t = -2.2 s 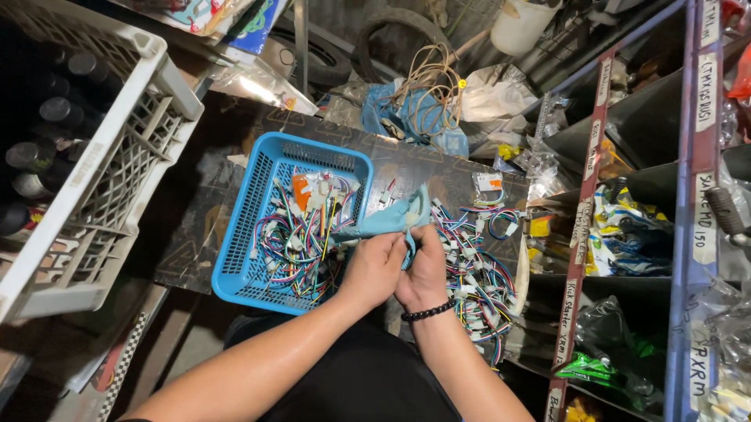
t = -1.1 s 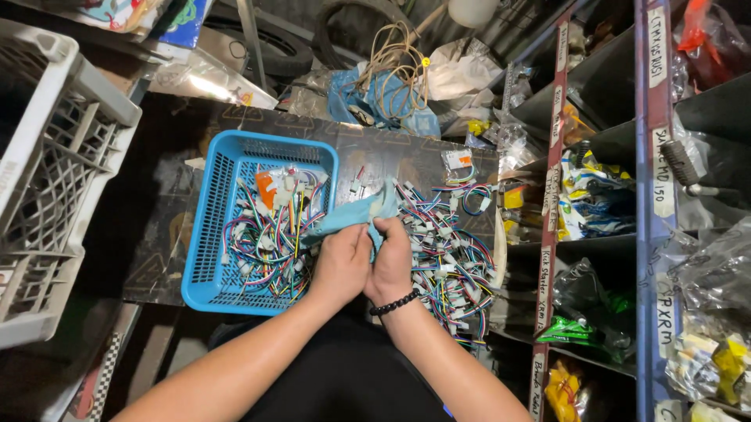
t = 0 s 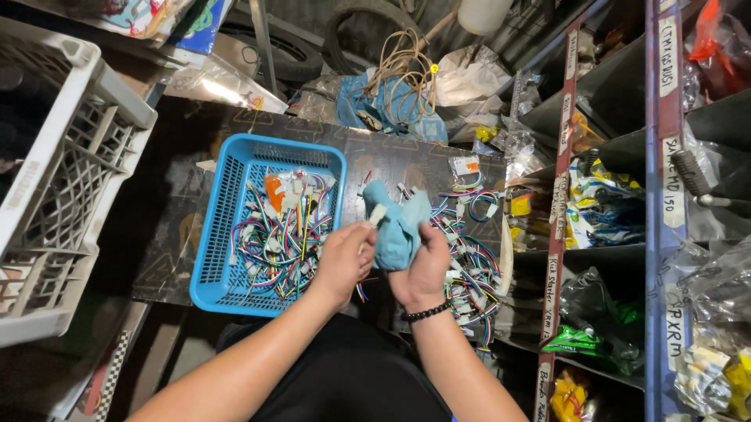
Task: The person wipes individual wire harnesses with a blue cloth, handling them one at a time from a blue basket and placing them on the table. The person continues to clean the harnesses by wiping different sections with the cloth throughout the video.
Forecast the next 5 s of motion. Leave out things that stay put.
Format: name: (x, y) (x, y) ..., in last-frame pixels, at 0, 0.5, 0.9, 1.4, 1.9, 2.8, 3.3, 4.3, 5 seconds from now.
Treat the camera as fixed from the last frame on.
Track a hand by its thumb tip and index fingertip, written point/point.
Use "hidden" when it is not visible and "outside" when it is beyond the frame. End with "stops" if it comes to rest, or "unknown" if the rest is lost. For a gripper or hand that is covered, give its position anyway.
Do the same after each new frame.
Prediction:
light blue cloth: (397, 227) (386, 233) (383, 232) (374, 236) (374, 229) (375, 236) (366, 234) (347, 230) (372, 242)
wire harness with white connectors: (368, 238) (367, 253) (357, 228) (350, 247) (360, 235) (363, 235) (355, 231) (311, 235) hidden
left hand: (365, 225)/(373, 241) (368, 236)/(375, 256) (350, 229)/(362, 239) (361, 243)/(366, 249) (359, 242)/(362, 254) (359, 239)/(368, 248) (352, 233)/(359, 242) (309, 244)/(311, 247) (344, 244)/(336, 230)
right hand: (422, 226)/(406, 210) (388, 234)/(383, 229) (426, 217)/(390, 207) (385, 226)/(375, 225) (377, 227)/(372, 226) (386, 230)/(376, 221) (376, 229)/(366, 221) (340, 232)/(346, 233) (369, 241)/(370, 230)

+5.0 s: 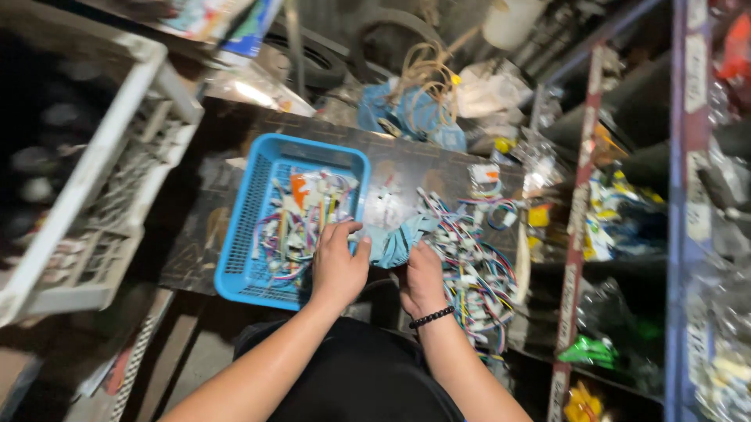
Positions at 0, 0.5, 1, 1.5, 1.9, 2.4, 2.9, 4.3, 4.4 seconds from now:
light blue cloth: (395, 241) (437, 251) (439, 236) (429, 240) (430, 240) (451, 230) (447, 220) (437, 235) (438, 241)
wire harness with white connectors: hidden hidden hidden (415, 215) (407, 227) (442, 222) (439, 226) (427, 241) (428, 236)
left hand: (368, 242)/(361, 229) (421, 252)/(415, 240) (417, 232)/(417, 226) (413, 228)/(410, 217) (403, 232)/(397, 229) (447, 220)/(442, 225) (444, 227)/(442, 233) (433, 243)/(431, 250) (431, 245)/(429, 251)
right hand: (393, 240)/(394, 229) (434, 254)/(434, 253) (432, 242)/(429, 246) (426, 238)/(424, 249) (426, 241)/(426, 248) (456, 219)/(456, 225) (455, 214)/(450, 218) (445, 227)/(438, 231) (449, 226)/(440, 233)

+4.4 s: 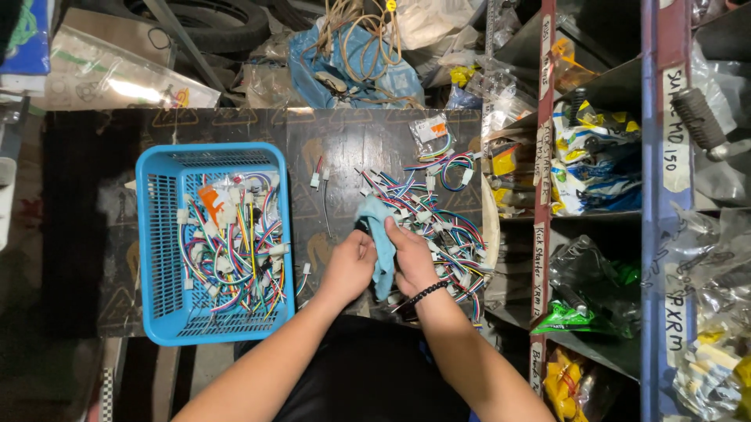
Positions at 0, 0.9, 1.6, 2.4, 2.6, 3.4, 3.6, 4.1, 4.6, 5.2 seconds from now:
light blue cloth: (379, 240) (358, 266) (358, 283) (344, 294) (345, 300) (254, 238) (235, 244) (212, 253) (238, 276) (266, 295)
wire harness with white connectors: (366, 238) (346, 256) (342, 273) (328, 289) (329, 295) (238, 244) (213, 248) (196, 266) (216, 283) (253, 288)
left hand: (370, 249)/(372, 253) (353, 265)/(357, 269) (347, 285)/(348, 290) (330, 295)/(337, 295) (330, 301)/(337, 298) (244, 260)/(256, 245) (224, 255)/(235, 244) (207, 268)/(220, 263) (226, 292)/(233, 284) (256, 298)/(263, 297)
right hand: (388, 221)/(380, 230) (369, 241)/(364, 252) (347, 258)/(351, 272) (331, 275)/(343, 288) (329, 285)/(342, 294) (237, 223)/(245, 222) (216, 229)/(226, 229) (196, 251)/(212, 249) (220, 273)/(226, 264) (266, 265)/(256, 277)

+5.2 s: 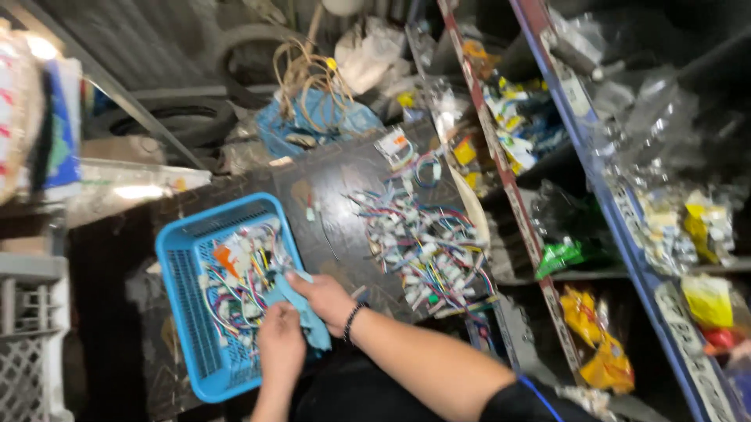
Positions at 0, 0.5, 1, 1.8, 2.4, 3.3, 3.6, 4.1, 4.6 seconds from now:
light blue cloth: (300, 306) (308, 301) (297, 296) (332, 296) (399, 267) (416, 242) (413, 238) (366, 242) (329, 258)
wire harness with white connectors: (287, 305) (290, 305) (279, 305) (272, 292) hidden hidden hidden hidden hidden
wire harness with white connectors: hidden hidden hidden hidden hidden (391, 230) (389, 229) (336, 231) (302, 267)
left hand: (292, 315)/(297, 313) (296, 305)/(303, 303) (284, 309)/(291, 315) (300, 305)/(288, 293) (382, 271)/(374, 259) (394, 241)/(394, 235) (387, 236)/(388, 231) (335, 235)/(335, 224) (296, 268)/(291, 254)
right hand: (294, 279)/(287, 294) (302, 294)/(293, 291) (284, 287)/(290, 293) (322, 280)/(325, 282) (407, 255)/(405, 253) (419, 236)/(414, 236) (414, 230)/(410, 235) (367, 238)/(364, 246) (327, 251)/(327, 257)

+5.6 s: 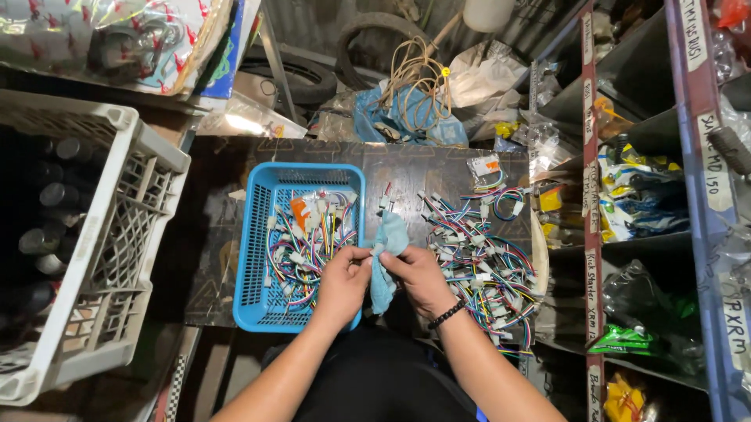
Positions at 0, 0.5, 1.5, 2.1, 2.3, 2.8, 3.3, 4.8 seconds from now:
light blue cloth: (386, 256) (389, 263) (382, 272) (381, 275) (381, 274) (381, 275) (390, 262) (399, 250)
wire harness with white connectors: (368, 258) (370, 263) (370, 277) (370, 275) (368, 275) (369, 275) (372, 266) (369, 264)
left hand: (370, 262)/(373, 253) (376, 270)/(380, 264) (371, 281)/(374, 279) (369, 280)/(373, 281) (369, 280)/(372, 281) (369, 280)/(371, 280) (372, 276)/(374, 271) (372, 266)/(374, 261)
right hand: (382, 257)/(379, 252) (379, 254)/(380, 255) (380, 284)/(378, 275) (378, 289)/(376, 282) (378, 286)/(378, 281) (380, 290)/(377, 282) (386, 265)/(385, 261) (401, 264)/(394, 258)

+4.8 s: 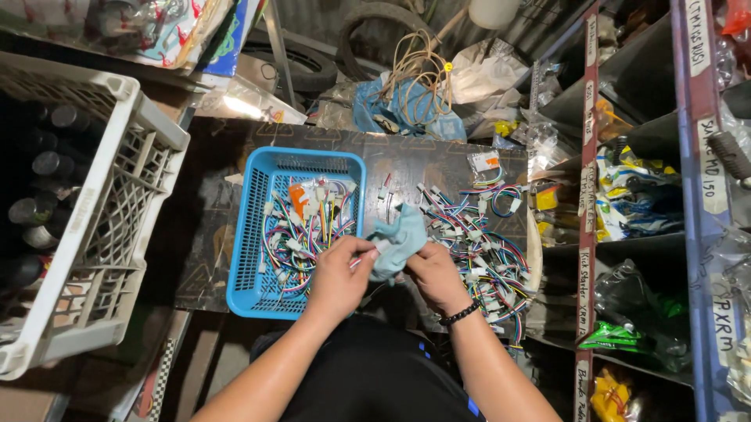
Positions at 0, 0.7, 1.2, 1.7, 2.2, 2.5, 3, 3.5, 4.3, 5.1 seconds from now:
light blue cloth: (399, 241) (388, 255) (390, 252) (391, 254) (388, 252) (377, 251) (374, 243) (374, 243) (385, 237) (368, 245)
wire harness with white connectors: (368, 254) (366, 269) (368, 271) (368, 267) (365, 265) (355, 263) (352, 251) (362, 248) (354, 248) (357, 256)
left hand: (372, 256)/(374, 251) (375, 270)/(377, 265) (374, 272)/(373, 268) (374, 268)/(373, 266) (372, 266)/(373, 264) (366, 262)/(368, 260) (357, 253)/(361, 256) (364, 248)/(373, 270) (350, 243)/(364, 248) (358, 253)/(366, 263)
right hand: (400, 256)/(393, 250) (389, 268)/(386, 259) (391, 268)/(386, 258) (392, 268)/(388, 257) (388, 262)/(384, 251) (381, 263)/(377, 253) (374, 244)/(375, 247) (375, 235)/(374, 243) (401, 218)/(396, 232) (366, 229)/(365, 237)

